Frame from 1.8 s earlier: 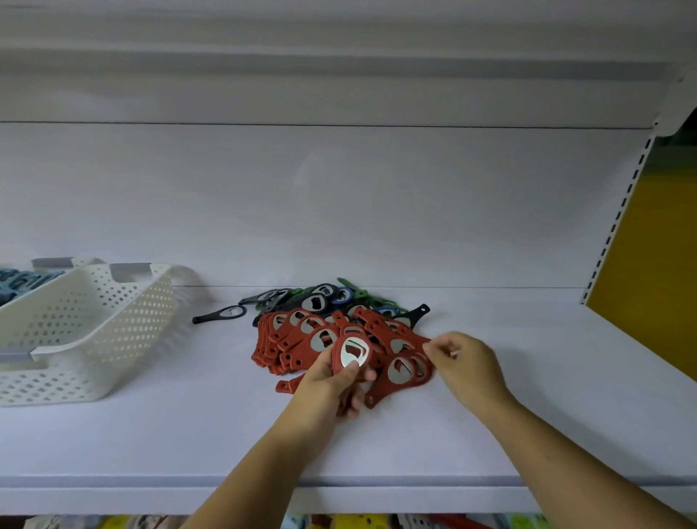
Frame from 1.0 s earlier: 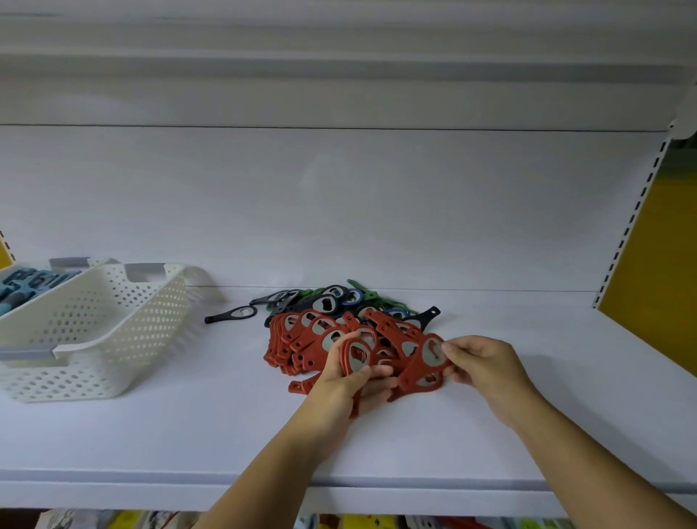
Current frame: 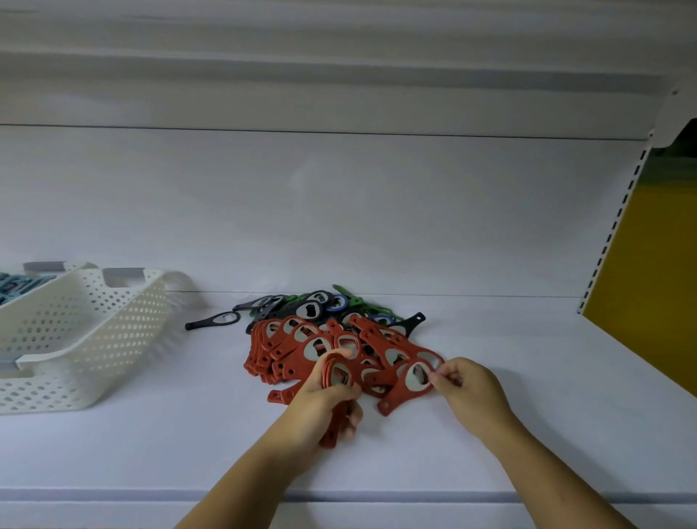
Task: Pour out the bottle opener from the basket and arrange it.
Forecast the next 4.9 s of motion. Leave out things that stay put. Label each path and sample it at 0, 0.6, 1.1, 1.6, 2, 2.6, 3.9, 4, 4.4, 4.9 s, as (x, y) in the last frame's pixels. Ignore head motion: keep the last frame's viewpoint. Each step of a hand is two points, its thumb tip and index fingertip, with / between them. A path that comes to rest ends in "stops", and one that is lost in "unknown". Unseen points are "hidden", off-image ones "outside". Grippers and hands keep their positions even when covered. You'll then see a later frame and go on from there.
stack of red bottle openers: (337, 384) (334, 392) (343, 396) (416, 395) (428, 407) (546, 367) (597, 315) (591, 306) (587, 321) (587, 321)
left hand: (358, 392)/(362, 357) (354, 361)/(366, 361) (362, 367)/(358, 355) (425, 411)/(424, 345) (433, 421)/(440, 372) (537, 365)/(527, 333) (523, 366)/(522, 349) (518, 369)/(517, 357) (442, 386)/(454, 382) (381, 379)/(392, 371)
right hand: (430, 374)/(435, 380) (375, 355)/(370, 351) (357, 416)/(357, 419) (397, 427)/(391, 422) (409, 449)/(426, 452) (528, 396)/(540, 403) (582, 302)/(618, 315) (573, 310)/(605, 329) (453, 362)/(461, 372) (424, 362)/(428, 358)

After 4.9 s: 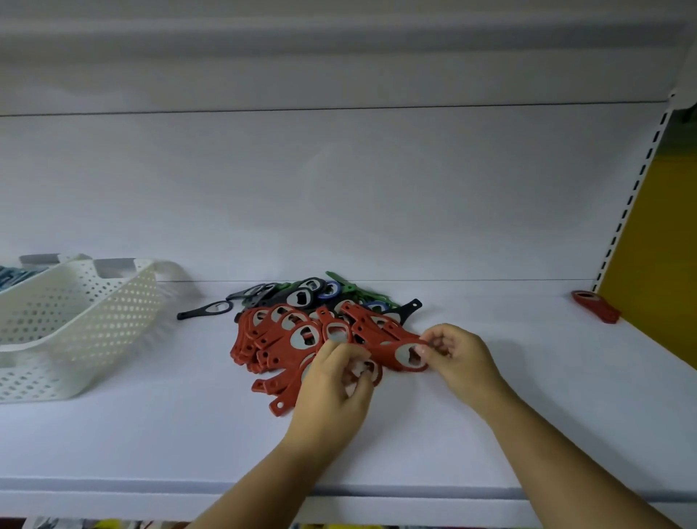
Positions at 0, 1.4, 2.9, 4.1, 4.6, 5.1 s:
stack of red bottle openers: (363, 371) (378, 363) (369, 364) (373, 374) (465, 387) (512, 417)
left hand: (366, 367)/(376, 358) (393, 368)/(411, 353) (384, 376)/(394, 354) (382, 341)/(386, 336) (469, 375)/(455, 341) (491, 428)/(499, 362)
right hand: (417, 349)/(419, 345) (405, 340)/(399, 328) (397, 346)/(411, 351) (389, 360)/(400, 378) (437, 431)/(441, 429) (463, 438)/(498, 445)

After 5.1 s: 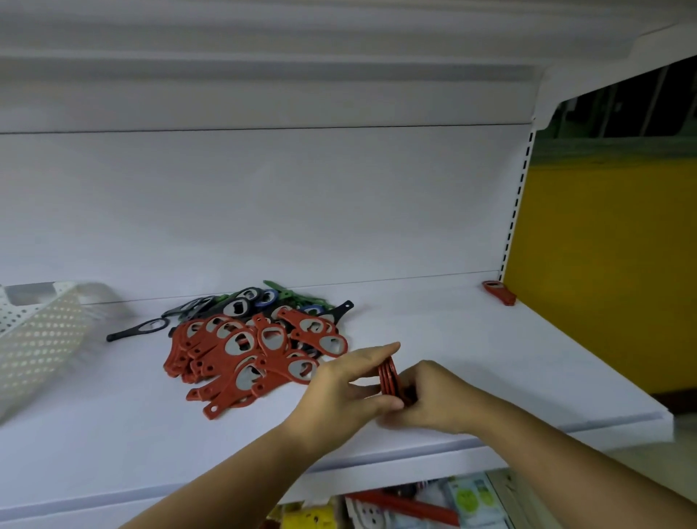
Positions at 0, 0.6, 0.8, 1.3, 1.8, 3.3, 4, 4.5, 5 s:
stack of red bottle openers: (390, 380) (395, 361) (419, 351) (527, 312) (519, 307) (496, 317) stops
stack of red bottle openers: hidden hidden hidden hidden hidden (292, 368) (277, 371) (274, 371) (266, 364)
left hand: (398, 400)/(398, 342) (405, 373)/(404, 329) (426, 363)/(426, 323) (441, 333)/(443, 323) (443, 334)/(452, 334) (294, 362)/(307, 367) (251, 332)/(303, 351) (283, 364)/(291, 347) (280, 364)/(280, 323)
right hand: (380, 414)/(408, 415) (388, 407)/(403, 411) (409, 396)/(418, 398) (527, 341)/(552, 339) (527, 332)/(548, 318) (305, 325)/(302, 339) (352, 319)/(344, 329) (317, 335)/(310, 338) (318, 338)/(326, 348)

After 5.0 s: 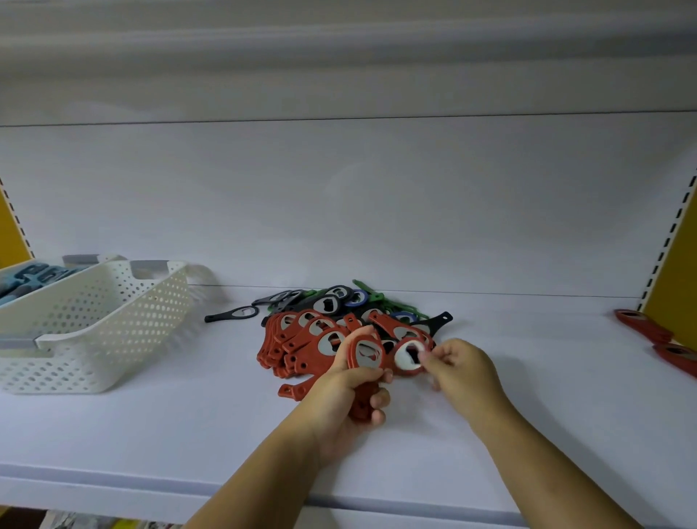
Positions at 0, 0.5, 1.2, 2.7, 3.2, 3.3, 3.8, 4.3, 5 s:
stack of red bottle openers: (365, 371) (371, 383) (345, 368) (429, 353) (462, 355) (461, 356) (456, 362) (451, 354) outside
left hand: (381, 373)/(383, 327) (398, 359)/(400, 344) (354, 347)/(353, 322) (457, 342)/(448, 327) (478, 375)/(484, 315) (477, 375)/(479, 317) (478, 384)/(476, 318) (467, 358)/(458, 316) (637, 402)/(613, 369)
right hand: (417, 349)/(427, 362) (395, 357)/(395, 361) (369, 375)/(388, 381) (414, 413)/(423, 407) (432, 401)/(440, 394) (435, 405)/(447, 398) (441, 405)/(459, 407) (445, 389)/(452, 388) outside

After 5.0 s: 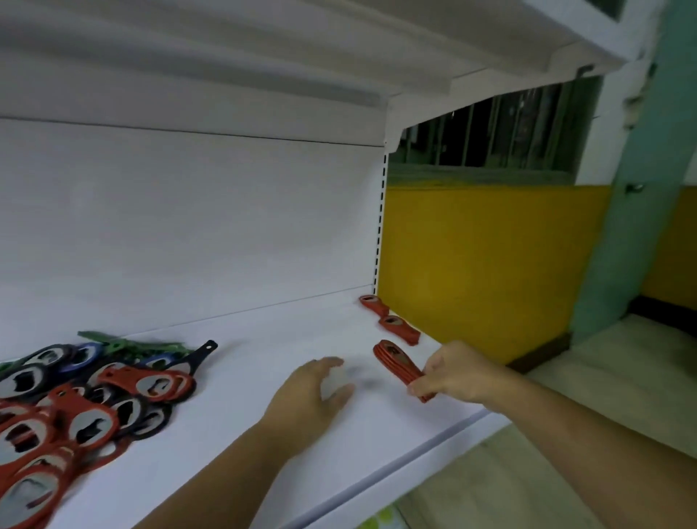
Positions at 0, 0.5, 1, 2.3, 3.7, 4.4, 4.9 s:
stack of red bottle openers: (402, 368) (443, 358) (441, 364) hidden hidden hidden hidden
left hand: (356, 377)/(345, 353) (347, 382)/(341, 363) (344, 384)/(343, 371) outside outside outside outside
right hand: (404, 393)/(430, 398) (449, 377)/(472, 357) (416, 344)/(450, 358) (90, 432)/(90, 449) outside/(1, 496) (103, 420)/(110, 423) (19, 480)/(21, 477)

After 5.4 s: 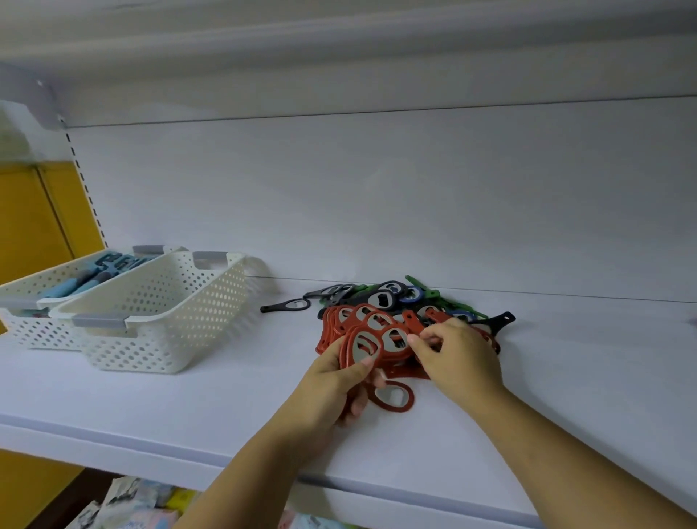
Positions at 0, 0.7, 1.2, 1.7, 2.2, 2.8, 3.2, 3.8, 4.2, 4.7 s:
stack of red bottle openers: (358, 362) (354, 368) (368, 376) (374, 360) (559, 374) (629, 418) (623, 399) (684, 341) (657, 343) (667, 329)
left hand: (373, 357)/(378, 354) (374, 369)/(380, 390) (397, 357)/(408, 375) (399, 350)/(417, 359) (626, 407)/(592, 351) (660, 455)/(683, 372) (663, 422)/(655, 354) outside/(686, 301) (670, 330)/(619, 297) (626, 367)/(636, 352)
right hand: (410, 331)/(419, 338) (434, 318)/(432, 329) (406, 341)/(406, 348) (411, 366)/(426, 389) (548, 422)/(550, 423) (584, 460)/(590, 458) (605, 450)/(605, 451) (680, 370)/(682, 378) (664, 368)/(680, 379) (669, 347)/(688, 336)

